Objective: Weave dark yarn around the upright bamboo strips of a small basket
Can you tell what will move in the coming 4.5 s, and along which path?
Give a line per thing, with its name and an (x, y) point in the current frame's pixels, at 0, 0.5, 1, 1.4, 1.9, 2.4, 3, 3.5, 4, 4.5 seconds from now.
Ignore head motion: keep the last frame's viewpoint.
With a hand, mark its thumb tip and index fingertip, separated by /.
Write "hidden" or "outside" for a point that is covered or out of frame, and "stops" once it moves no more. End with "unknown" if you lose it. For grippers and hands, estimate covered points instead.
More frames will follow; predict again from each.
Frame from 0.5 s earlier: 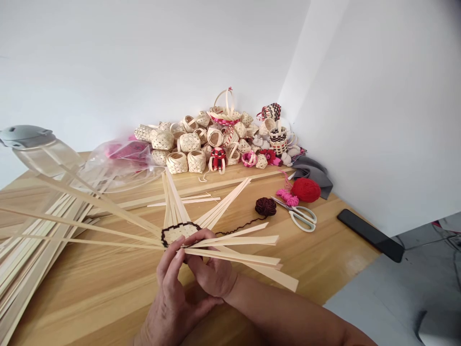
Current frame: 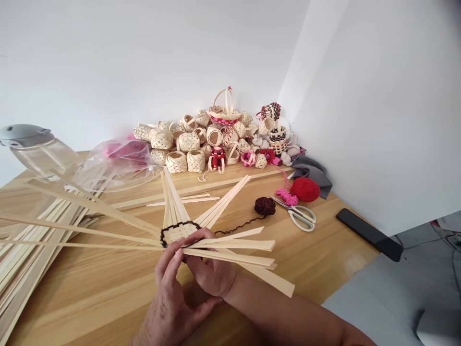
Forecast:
black smartphone: (369, 235) (369, 235) (369, 235) (369, 235) (369, 235) (366, 231) (365, 230) (366, 230) (367, 228) (362, 226)
left hand: (214, 282)/(180, 250) (208, 281)/(179, 251) (214, 288)/(178, 244) (183, 265)/(171, 237) (169, 252)/(171, 250) (176, 252)/(174, 245) stops
right hand: (183, 255)/(189, 244) (184, 253)/(189, 244) (183, 254)/(181, 243) (187, 248)/(185, 244) outside/(208, 296) (343, 234)/(359, 216) (363, 239)/(370, 223) (364, 239)/(370, 220) (365, 239)/(371, 217) (357, 234)/(365, 217)

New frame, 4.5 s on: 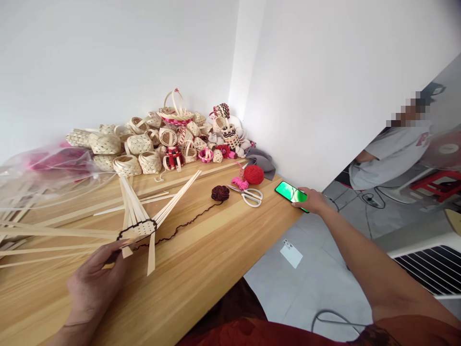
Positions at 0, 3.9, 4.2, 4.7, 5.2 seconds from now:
small unfinished bamboo basket: (137, 232) (114, 297) (90, 299) (73, 310) (70, 324)
black smartphone: (293, 195) (291, 247) stops
left hand: (128, 248)/(127, 245) (92, 330)/(102, 315) (73, 323)/(88, 317) outside/(58, 318) outside/(52, 312)

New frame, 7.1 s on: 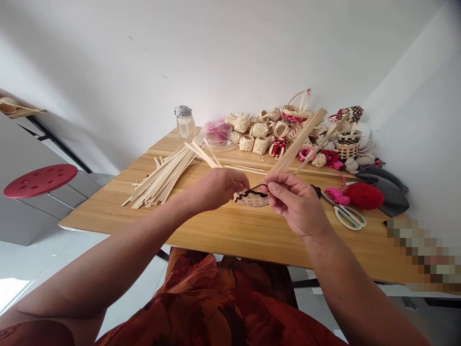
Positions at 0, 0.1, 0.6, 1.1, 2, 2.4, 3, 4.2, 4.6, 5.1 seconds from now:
small unfinished bamboo basket: (253, 196) (253, 196) (257, 197) (255, 199) (251, 205) (251, 201) (248, 202) (228, 186) (227, 193) (234, 202)
dark brown yarn: (316, 192) (318, 192) (258, 190) (316, 191) (313, 192) (314, 192) (313, 193) (305, 193) (304, 194) (299, 204)
left hand: (238, 187)/(247, 192) (239, 188)/(249, 191) (242, 194)/(249, 195) (246, 195)/(248, 196) (245, 196)/(243, 201) (243, 194)/(239, 199) (247, 193)/(240, 200) (226, 196)/(235, 197) (225, 197)/(231, 200) (222, 195)/(228, 199)
right hand: (267, 184)/(266, 181) (269, 185)/(266, 181) (270, 192)/(266, 188) (265, 192)/(261, 189) (261, 198)/(256, 195) (269, 207)/(260, 201) (256, 207)/(248, 198) (286, 215)/(280, 215) (285, 214)/(284, 216) (285, 188)/(282, 189)

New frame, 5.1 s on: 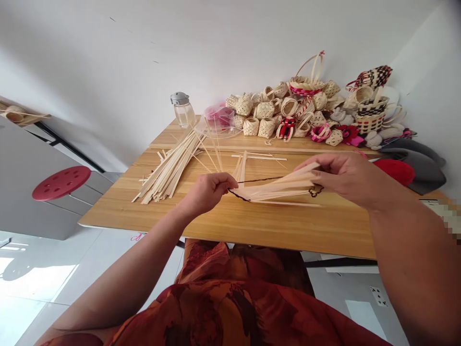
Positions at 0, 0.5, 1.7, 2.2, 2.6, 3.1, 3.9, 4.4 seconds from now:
small unfinished bamboo basket: (241, 191) (244, 196) (240, 194) (241, 191) (239, 189) (242, 180) (241, 174) (245, 182)
dark brown yarn: (314, 188) (319, 181) (341, 173) (342, 171) (341, 173) (302, 176) (280, 179) (325, 174)
left hand: (228, 185)/(235, 189) (241, 195)/(236, 195) (236, 193)/(238, 197) (236, 190)/(238, 193) (236, 188)/(235, 191) (237, 181)/(229, 178) (237, 164)/(230, 175) (246, 171)/(236, 182)
right hand: (299, 172)/(295, 173) (301, 164)/(303, 169) (337, 150)/(326, 153) (345, 158)/(328, 159) (342, 164)/(329, 148) (314, 179)/(308, 178) (290, 186)/(285, 173) (254, 180)/(257, 189)

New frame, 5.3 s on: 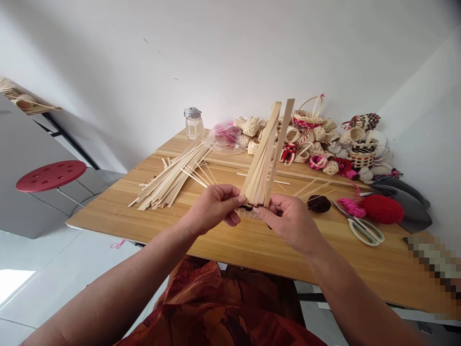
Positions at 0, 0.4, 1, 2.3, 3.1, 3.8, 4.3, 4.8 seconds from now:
small unfinished bamboo basket: (252, 206) (253, 208) (256, 208) (260, 208) (279, 192) (265, 202) (261, 206) (264, 209)
dark brown yarn: (318, 204) (318, 203) (320, 204) (321, 205) (301, 217) (321, 203) stops
left hand: (253, 199)/(243, 204) (254, 199)/(244, 204) (256, 199)/(247, 204) (246, 192)/(251, 194) (235, 185)/(240, 183) (245, 192)/(257, 181) (243, 194)/(257, 177) (255, 206)/(257, 202)
right hand: (255, 208)/(261, 218) (259, 205)/(260, 214) (267, 212)/(265, 215) (271, 208)/(280, 221) (300, 192)/(302, 200) (281, 200)/(287, 211) (277, 203)/(280, 212) (272, 208)/(277, 218)

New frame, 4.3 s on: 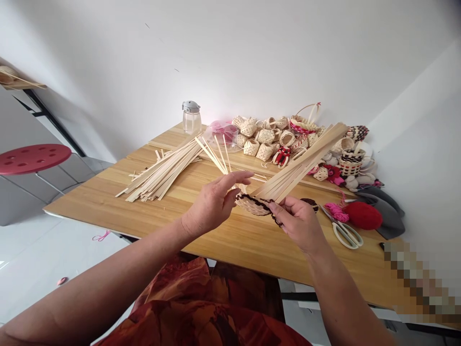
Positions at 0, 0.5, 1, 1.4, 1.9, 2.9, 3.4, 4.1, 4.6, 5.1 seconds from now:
small unfinished bamboo basket: (254, 204) (256, 207) (246, 206) (245, 212) (244, 211) (250, 210) (252, 214) (253, 209) (254, 211) (252, 214)
dark brown yarn: (309, 206) (307, 207) (308, 205) (316, 209) (321, 208) (319, 210) (318, 210) (315, 209) stops
left hand: (237, 191)/(251, 175) (247, 204)/(249, 200) (239, 202)/(235, 204) (236, 209)/(239, 213) (236, 210)/(238, 214) (251, 204)/(246, 208) (255, 207)/(245, 209) (251, 202)/(242, 191) (259, 212)/(251, 211) (255, 217)/(261, 211)
right hand: (269, 202)/(271, 211) (263, 207)/(267, 217) (303, 218)/(300, 220) (340, 208)/(338, 206) (362, 205)/(364, 210) (329, 199)/(329, 200) (324, 200)/(323, 201) (259, 214)/(261, 219) (255, 213)/(260, 220) (258, 216)/(264, 227)

